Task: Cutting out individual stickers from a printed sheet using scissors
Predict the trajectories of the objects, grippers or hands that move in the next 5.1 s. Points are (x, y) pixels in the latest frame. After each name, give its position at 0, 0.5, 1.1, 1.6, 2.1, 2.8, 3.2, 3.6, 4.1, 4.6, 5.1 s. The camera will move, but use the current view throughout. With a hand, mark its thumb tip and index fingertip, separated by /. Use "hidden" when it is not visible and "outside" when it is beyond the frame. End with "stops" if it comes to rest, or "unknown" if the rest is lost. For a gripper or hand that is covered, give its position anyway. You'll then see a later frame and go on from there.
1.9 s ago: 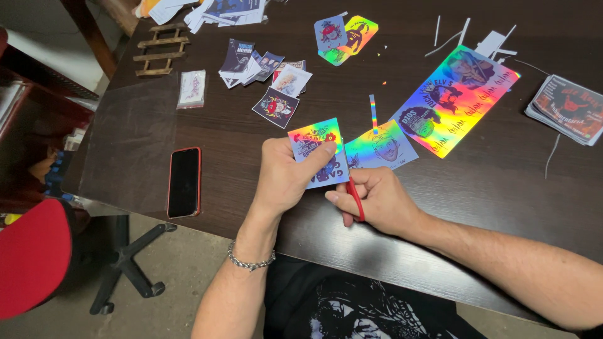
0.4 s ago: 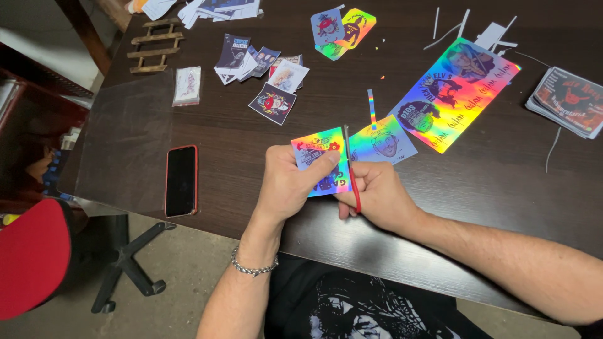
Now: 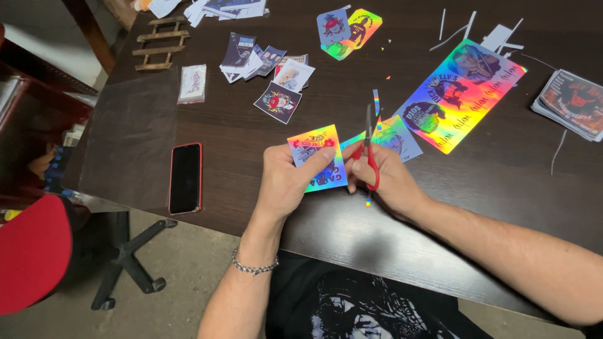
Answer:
red-handled scissors: (369, 155) (366, 153) (350, 179) (350, 177) (349, 178) (372, 151) (371, 147) (373, 156) (351, 173) stops
holographic sticker with lettering and roses: (318, 158) (323, 173) (315, 177) (314, 177) (313, 178) (322, 188) (324, 166) (305, 160) (295, 150) (305, 156) (306, 156)
left hand: (335, 154)/(331, 165) (342, 173)/(338, 181) (328, 174)/(325, 180) (328, 176)/(325, 180) (324, 176)/(320, 183) (332, 189)/(326, 194) (309, 149)/(302, 143) (327, 158)/(324, 160) (319, 147)/(314, 144) (324, 160)/(315, 163) (324, 159)/(316, 163)
right hand: (348, 164)/(343, 156) (348, 171)/(342, 162) (333, 204)/(332, 193) (335, 205)/(333, 193) (334, 206)/(332, 194) (343, 173)/(344, 150) (344, 170)/(351, 149) (366, 165)/(342, 170) (335, 199)/(335, 186) (334, 194)/(331, 182) (334, 193)/(331, 182)

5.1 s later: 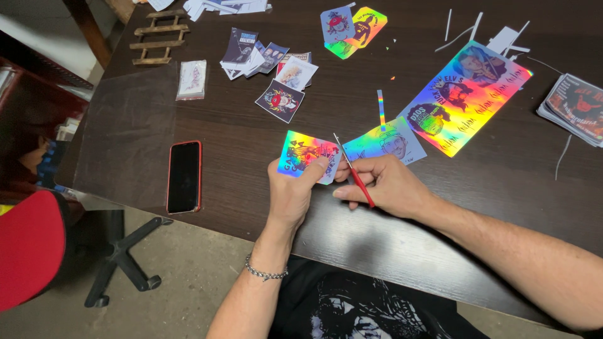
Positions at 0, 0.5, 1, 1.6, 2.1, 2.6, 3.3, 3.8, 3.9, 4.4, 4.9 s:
red-handled scissors: (354, 173) (354, 173) (383, 144) (372, 158) (353, 179) (354, 176) (378, 151) (380, 149) (375, 151) (354, 176) (352, 174)
holographic sticker with lettering and roses: (309, 157) (308, 157) (330, 173) (332, 175) (309, 166) (314, 169) (334, 185) (329, 168) (320, 164) (307, 159) (307, 160)
left hand: (328, 160)/(319, 164) (328, 161)/(319, 164) (350, 184)/(347, 182) (344, 169)/(336, 183) (325, 149)/(323, 160) (336, 152)/(333, 162) (344, 181)/(337, 187) (340, 168)/(336, 172) (334, 162)/(331, 166) (330, 153)/(327, 153) (329, 155)/(325, 153)
right hand: (337, 195)/(333, 183) (336, 195)/(336, 187) (354, 163)/(358, 136) (344, 177)/(350, 155) (339, 204)/(338, 187) (338, 200)/(335, 185) (347, 172)/(351, 143) (350, 168)/(355, 146) (346, 175)/(349, 152) (340, 198)/(339, 182) (335, 196)/(338, 192)

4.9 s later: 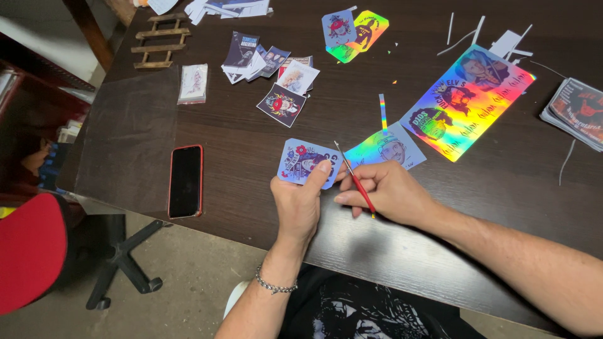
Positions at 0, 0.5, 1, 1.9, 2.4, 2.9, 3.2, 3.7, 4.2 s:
red-handled scissors: (355, 180) (386, 157) (394, 146) (499, 141) (496, 142) (410, 244) (429, 184) (430, 157) (418, 150)
holographic sticker with lettering and roses: (309, 164) (339, 178) (346, 157) (335, 29) (349, 45) stops
holographic sheet with face and winged emblem: (383, 152) (383, 152) (383, 152) (383, 152) (426, 116) (350, 133) (323, 179) (273, 197) (302, 195)
short holographic offcut strip: (383, 111) (383, 111) (383, 111) (383, 111) (383, 111) (372, 115) (365, 125) stops
left hand: (332, 161)/(328, 158) (375, 186)/(366, 178) (331, 180)/(335, 174) (321, 26)/(304, 26) (377, 197)/(369, 136) (313, 189)/(318, 154) (313, 271)/(307, 200) (290, 216)/(289, 213) (292, 197)/(309, 190)
right hand: (338, 202)/(341, 197) (352, 174)/(359, 148) (359, 161)/(367, 141) (460, 148)/(470, 132) (459, 151)/(466, 132) (404, 269)/(368, 214) (406, 205)/(401, 153) (403, 181)/(390, 157) (387, 167)/(386, 147)

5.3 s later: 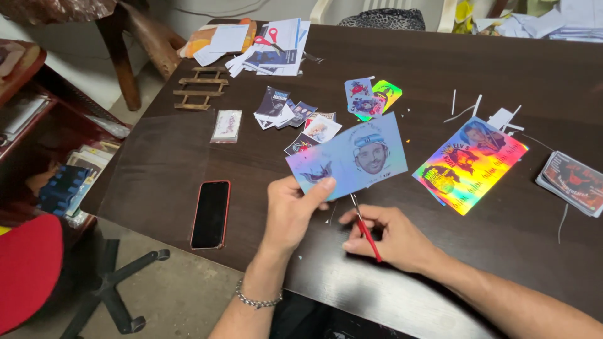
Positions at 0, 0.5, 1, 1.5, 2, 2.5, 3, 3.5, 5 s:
red-handled scissors: (363, 227) (363, 222) (359, 226) (352, 223) (348, 224) (350, 226) (350, 224) (350, 209) (351, 208)
holographic sheet with face and winged emblem: (347, 159) (347, 167) (345, 167) (338, 162) (334, 161) stops
left hand: (331, 181)/(330, 193) (332, 185)/(334, 188) (330, 187)/(333, 192) (323, 186)/(326, 191) (319, 183)/(322, 189) (321, 188)/(323, 193) (322, 188)/(325, 193) (313, 174)/(327, 179) (295, 175)/(314, 177)
right hand: (343, 250)/(341, 226) (343, 240)/(338, 219) (336, 245)/(333, 222) (331, 241)/(327, 222) (329, 242)/(324, 223) (330, 247)/(325, 225) (329, 244)/(325, 225) (330, 225)/(324, 216) (332, 224)/(330, 210)

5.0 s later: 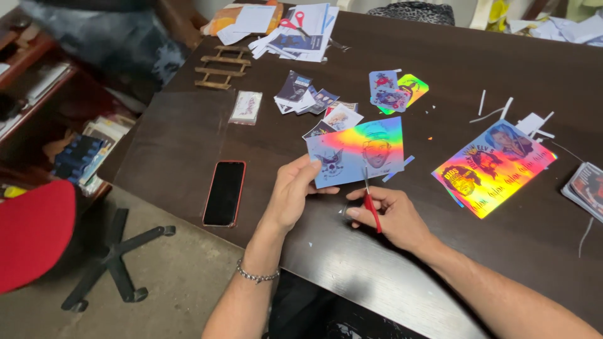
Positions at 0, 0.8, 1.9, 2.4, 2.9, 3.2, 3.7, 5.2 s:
red-handled scissors: (369, 201) (369, 205) (365, 210) (365, 212) stops
holographic sheet with face and winged emblem: (356, 153) (356, 156) (362, 159) (361, 159) (362, 159) (361, 160) (361, 160) (362, 168)
left hand: (317, 161)/(336, 165) (322, 166)/(336, 168) (348, 176)/(348, 182) (348, 178)/(348, 184) (348, 180)/(348, 189) (348, 180)/(349, 188) (349, 183)/(349, 188) (350, 187)/(348, 202)
right hand: (348, 214)/(346, 200) (347, 218)/(346, 202) (347, 225)/(344, 210) (344, 228)/(343, 215) (344, 229)/(342, 216) (343, 229)/(342, 216) (345, 228)/(343, 219) (344, 228)/(343, 227)

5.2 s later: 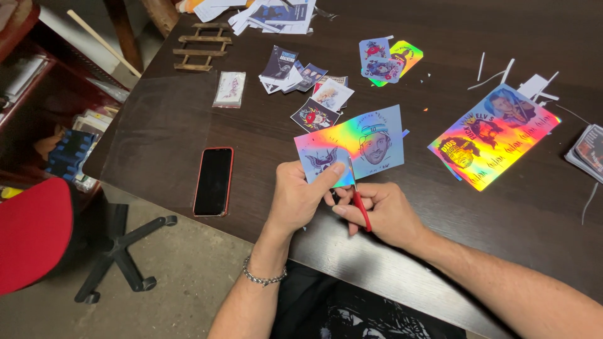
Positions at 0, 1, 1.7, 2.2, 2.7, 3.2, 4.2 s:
holographic sheet with face and winged emblem: (351, 148) (351, 155) (351, 158) (348, 160) (346, 162) (351, 163) (354, 167)
left hand: (339, 169)/(338, 185) (339, 164)/(335, 184) (343, 168)/(338, 187) (333, 160)/(331, 167) (327, 163)/(326, 176) (337, 167)/(332, 182) (339, 170)/(329, 188)

